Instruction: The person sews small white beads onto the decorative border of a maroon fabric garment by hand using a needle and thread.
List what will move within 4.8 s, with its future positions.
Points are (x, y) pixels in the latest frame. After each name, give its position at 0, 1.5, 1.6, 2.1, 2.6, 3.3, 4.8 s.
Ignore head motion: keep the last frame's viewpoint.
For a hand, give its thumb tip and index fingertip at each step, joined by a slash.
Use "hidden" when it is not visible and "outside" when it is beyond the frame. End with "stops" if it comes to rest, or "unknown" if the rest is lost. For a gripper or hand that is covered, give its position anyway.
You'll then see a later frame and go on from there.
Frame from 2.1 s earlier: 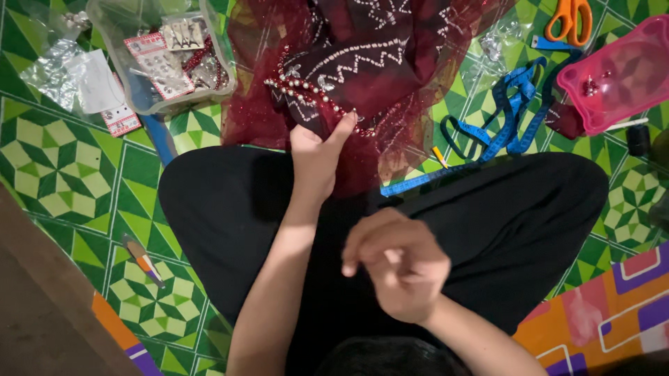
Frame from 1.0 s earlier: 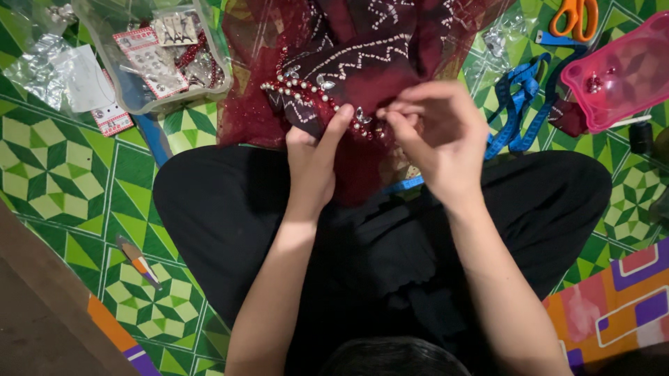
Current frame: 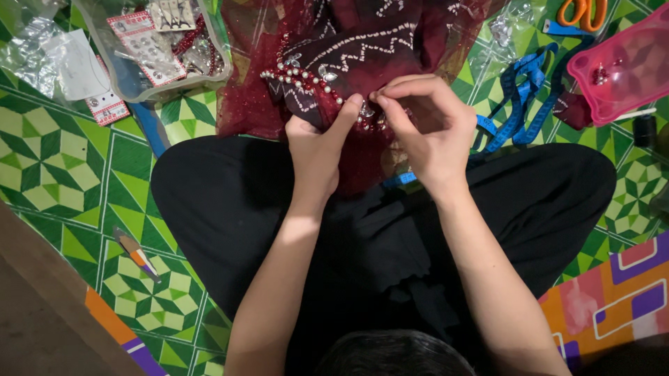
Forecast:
maroon beaded garment: (351, 55) (363, 41) (363, 42) (367, 44) (367, 42) stops
left hand: (356, 101)/(352, 90) (331, 99)/(344, 87) (333, 102)/(348, 88) (337, 102)/(349, 92) (338, 100)/(352, 82) (351, 109)/(358, 95) (355, 113)/(358, 94)
right hand: (384, 102)/(391, 90) (413, 108)/(407, 95) (416, 108)/(405, 94) (422, 114)/(405, 93) (410, 99)/(390, 82) (407, 100)/(386, 83) (416, 105)/(421, 95)

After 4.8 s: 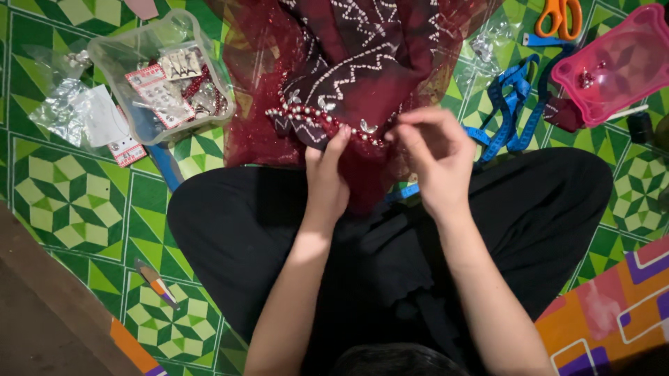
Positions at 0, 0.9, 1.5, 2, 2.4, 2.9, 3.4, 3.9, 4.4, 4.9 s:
maroon beaded garment: (349, 75) (357, 64) (356, 53) (358, 57) (351, 66) (358, 77) (354, 84) (349, 88) (347, 91) (347, 93)
sewing needle with thread: hidden hidden hidden (440, 156) (437, 156) (434, 159) (431, 158) (426, 157) (425, 158) (409, 159)
left hand: (349, 140)/(349, 122) (303, 119)/(329, 98) (317, 151)/(345, 117) (312, 169)/(328, 135) (363, 170)/(348, 151) (376, 159)/(342, 139) (377, 159)/(344, 139) (377, 158)/(340, 136) (381, 159)/(341, 135) (378, 158)/(334, 140)
right hand: (401, 129)/(404, 119) (409, 147)/(405, 137) (464, 135)/(466, 123) (467, 142)/(470, 131) (459, 144)/(461, 132) (450, 147)/(451, 138) (446, 147)/(449, 137) (441, 148)/(444, 137) (441, 147)/(443, 138) (428, 152)/(436, 139)

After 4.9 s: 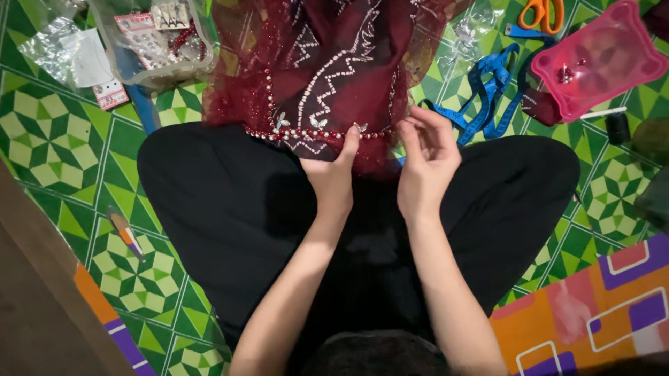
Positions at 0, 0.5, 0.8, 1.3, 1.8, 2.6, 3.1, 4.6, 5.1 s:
maroon beaded garment: (329, 63) (323, 69) (324, 70) (323, 71) (323, 70) (331, 66) (320, 35) (340, 17) (340, 8)
sewing needle with thread: (384, 130) (366, 128) (365, 128) (364, 128) (365, 128) hidden hidden hidden hidden
left hand: (355, 128)/(315, 110) (358, 133)/(319, 117) (357, 133)/(323, 119) (356, 134)/(324, 119) (358, 133)/(328, 118) (349, 131)/(322, 112) (341, 98)/(318, 79) (339, 89)/(318, 71) (316, 108)/(323, 92)
right hand: (403, 123)/(411, 111) (380, 122)/(381, 119) (378, 124)/(379, 121) (376, 123)/(378, 121) (377, 123)/(379, 121) (399, 150)/(406, 145) (336, 142)/(331, 116) (363, 123)/(353, 105) (370, 128)/(378, 106)

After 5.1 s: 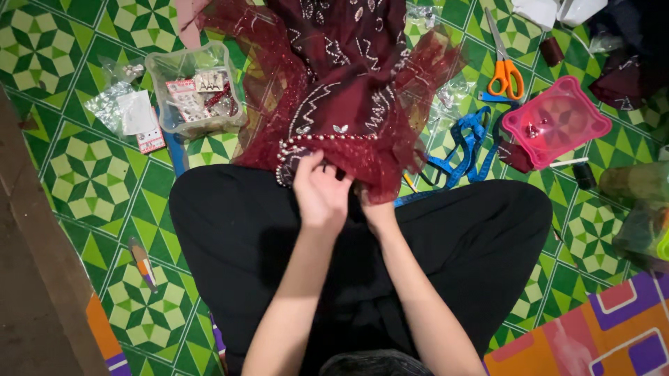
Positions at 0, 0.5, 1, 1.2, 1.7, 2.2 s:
maroon beaded garment: (337, 86) (345, 77) (330, 71) (325, 74) (324, 89) (323, 90)
left hand: (318, 155)/(323, 144) (347, 176)/(326, 143) (345, 128)/(332, 140) (296, 107)/(317, 103) (320, 130)/(319, 112) (341, 142)/(328, 126)
right hand: (361, 176)/(367, 159) (383, 170)/(378, 170) (384, 76)/(374, 69) (346, 63)/(299, 43) (382, 194)/(376, 166) (352, 198)/(345, 170)

